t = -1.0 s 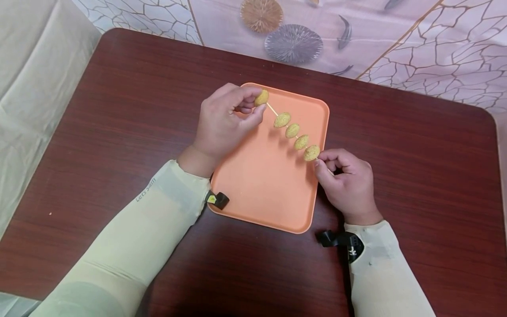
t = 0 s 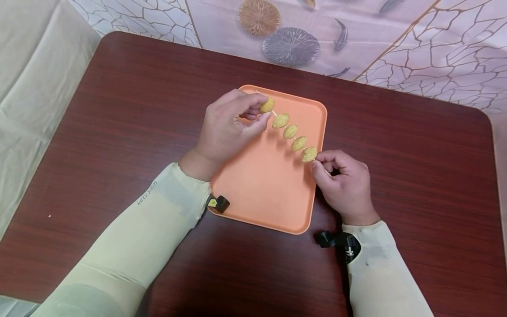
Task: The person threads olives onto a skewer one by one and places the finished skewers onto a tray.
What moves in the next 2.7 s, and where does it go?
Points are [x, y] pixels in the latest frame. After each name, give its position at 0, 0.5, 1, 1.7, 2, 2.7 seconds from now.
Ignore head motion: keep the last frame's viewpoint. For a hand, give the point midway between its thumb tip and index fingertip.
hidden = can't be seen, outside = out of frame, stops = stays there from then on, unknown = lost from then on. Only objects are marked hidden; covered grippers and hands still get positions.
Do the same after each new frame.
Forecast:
wooden skewer with olives: [291, 132] [291, 131] [290, 131] [283, 137] [282, 143] [300, 140]
yellow-green olive: [268, 105] [270, 107] [270, 108] [269, 112] [272, 121] [300, 117]
right hand: [319, 162] [318, 162] [318, 162] [306, 176] [303, 184] [308, 182]

